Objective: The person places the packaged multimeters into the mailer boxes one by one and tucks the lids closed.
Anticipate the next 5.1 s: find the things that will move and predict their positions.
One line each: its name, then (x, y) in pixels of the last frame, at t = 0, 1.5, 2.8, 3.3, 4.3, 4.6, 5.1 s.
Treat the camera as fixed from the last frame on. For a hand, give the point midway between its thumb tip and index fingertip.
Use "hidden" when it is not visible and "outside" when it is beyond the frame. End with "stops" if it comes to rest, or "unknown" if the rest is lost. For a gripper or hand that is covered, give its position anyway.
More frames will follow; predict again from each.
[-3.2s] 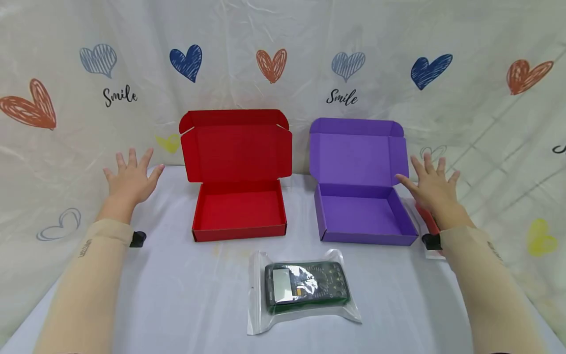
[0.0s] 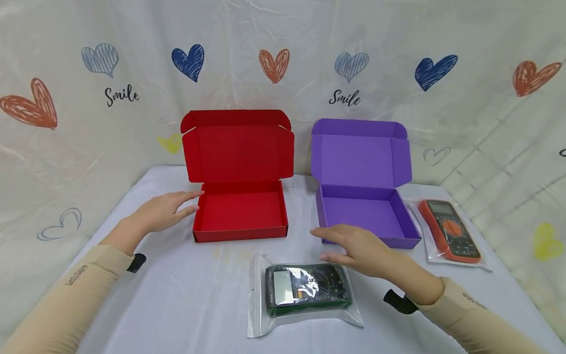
bagged green and black multimeter: (306, 290) (303, 291) (305, 295) (304, 272) (282, 232) (274, 221) (258, 208)
right hand: (323, 246) (299, 296) (302, 301) (302, 279) (282, 239) (274, 229) (259, 214)

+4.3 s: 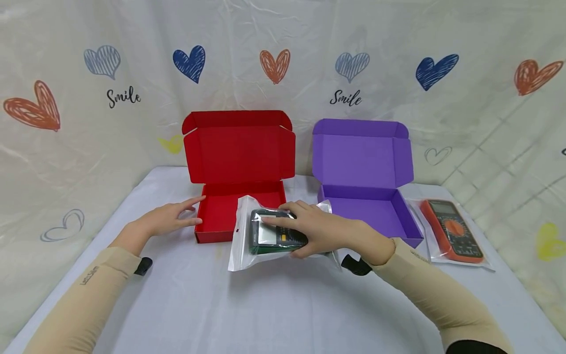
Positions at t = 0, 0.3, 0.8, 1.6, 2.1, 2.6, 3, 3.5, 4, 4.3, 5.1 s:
bagged green and black multimeter: (284, 232) (275, 222) (259, 209) (239, 197) (244, 197) (247, 201) (245, 203) (241, 207) stops
right hand: (284, 239) (276, 229) (261, 215) (242, 202) (245, 201) (247, 204) (244, 206) (239, 212) (240, 214) stops

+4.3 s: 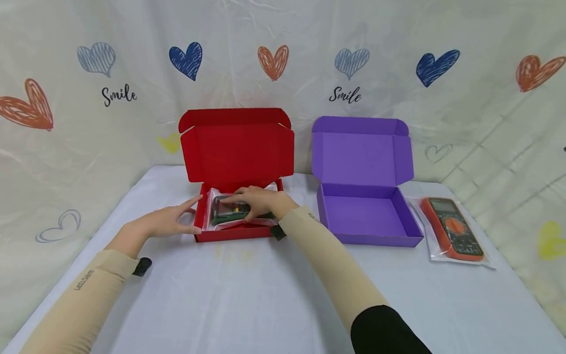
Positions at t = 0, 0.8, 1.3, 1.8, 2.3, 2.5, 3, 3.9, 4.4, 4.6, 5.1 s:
left hand: (208, 215) (208, 215) (208, 215) (205, 199) (197, 183) (192, 171) (184, 149) (181, 135) (186, 137) (186, 138) (187, 143)
right hand: (240, 213) (241, 215) (245, 211) (252, 205) (268, 178) (276, 168) (296, 142) (301, 132) (300, 134) (299, 137) (298, 144)

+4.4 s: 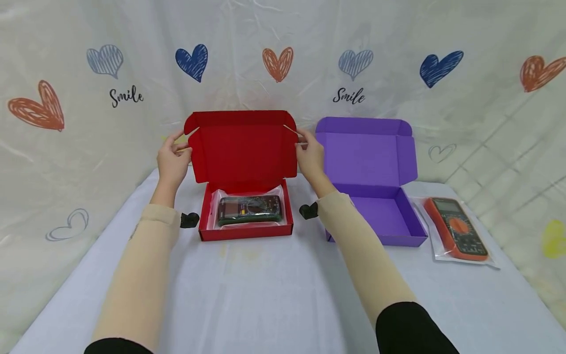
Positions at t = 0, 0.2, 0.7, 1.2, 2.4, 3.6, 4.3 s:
red mailer box: (245, 184) (245, 185) (245, 186) (244, 188) (244, 191) (244, 196) (244, 196)
left hand: (192, 137) (192, 138) (193, 144) (194, 149) (200, 153) (193, 152) (197, 160)
right hand: (304, 135) (303, 137) (302, 144) (300, 151) (296, 153) (301, 155) (300, 160)

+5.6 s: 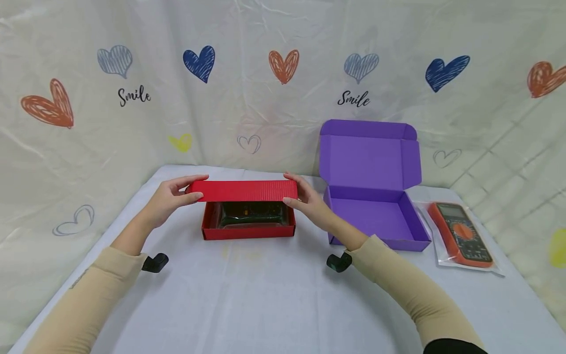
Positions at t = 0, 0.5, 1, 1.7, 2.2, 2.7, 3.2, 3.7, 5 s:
left hand: (211, 185) (213, 195) (214, 202) (217, 212) (218, 216) (216, 218) (207, 221) (209, 224) (208, 220)
right hand: (292, 187) (290, 200) (290, 207) (290, 219) (291, 223) stops

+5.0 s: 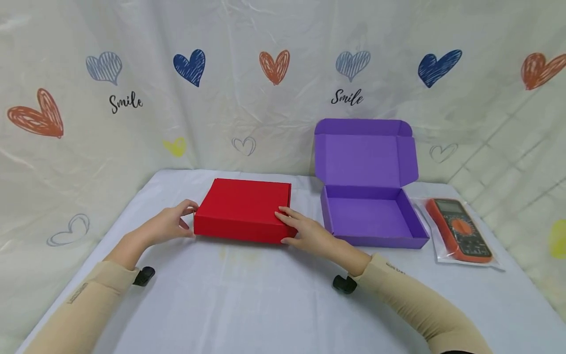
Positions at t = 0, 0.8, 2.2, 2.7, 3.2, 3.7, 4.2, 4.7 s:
left hand: (204, 224) (200, 230) (202, 229) (200, 235) (200, 233) (197, 232) (198, 230) (205, 211)

